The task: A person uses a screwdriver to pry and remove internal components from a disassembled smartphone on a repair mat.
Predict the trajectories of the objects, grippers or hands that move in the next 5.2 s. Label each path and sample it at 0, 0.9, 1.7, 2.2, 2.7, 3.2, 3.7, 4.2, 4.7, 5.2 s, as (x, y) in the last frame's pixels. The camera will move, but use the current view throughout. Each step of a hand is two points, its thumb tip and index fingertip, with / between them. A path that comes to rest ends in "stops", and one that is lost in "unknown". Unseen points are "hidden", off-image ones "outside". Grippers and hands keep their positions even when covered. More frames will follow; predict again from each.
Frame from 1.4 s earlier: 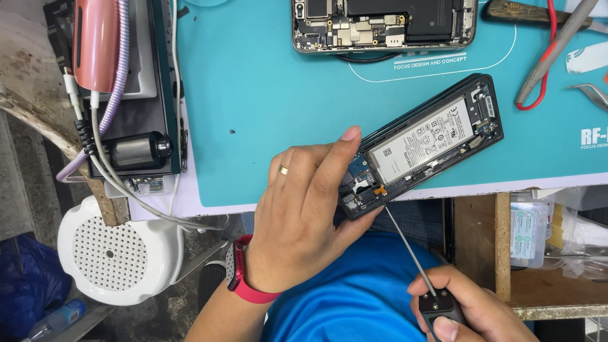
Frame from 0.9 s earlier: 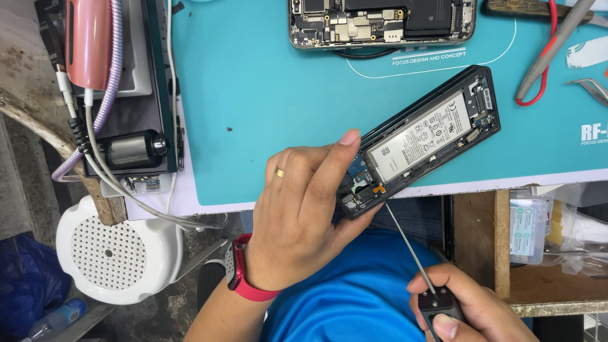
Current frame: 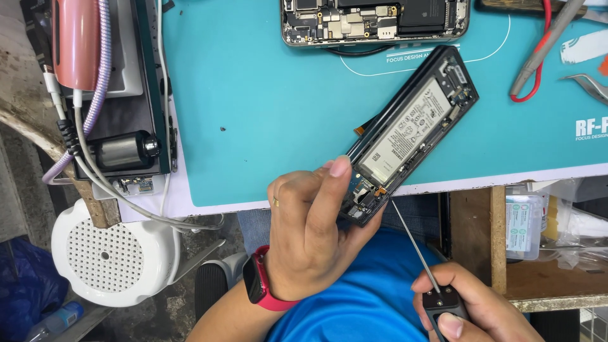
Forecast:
opened black smartphone with white battery: (407, 135) (399, 133) (397, 131) (406, 127) (401, 124) (402, 126) stops
black-handled electric screwdriver: (442, 299) (444, 294) (447, 280) (445, 281) (452, 279) (439, 268) (437, 273) (437, 270) (442, 266) (446, 268)
left hand: (380, 190)/(338, 170) (383, 192)/(329, 174) (381, 193)/(320, 157) (372, 189)/(328, 147) (364, 190)/(321, 127) (360, 189)/(327, 130) (359, 188)/(330, 137) (361, 190)/(326, 135) (360, 191)/(327, 132) (360, 188)/(334, 128)
right hand: (439, 313)/(414, 291) (445, 310)/(417, 286) (444, 292)/(420, 275) (442, 294)/(418, 276) (449, 288)/(424, 271) (435, 282)/(414, 260) (431, 286)/(412, 267) (434, 284)/(411, 263) (437, 281)/(416, 259) (441, 283)/(422, 261)

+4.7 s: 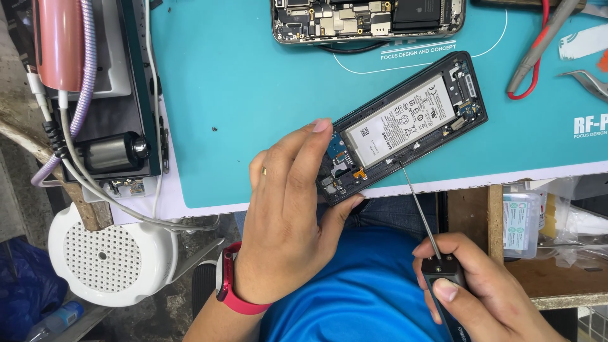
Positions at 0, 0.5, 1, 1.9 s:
left hand: (357, 191)/(323, 131) (357, 188)/(330, 128) (357, 190)/(330, 133) (354, 190)/(338, 142)

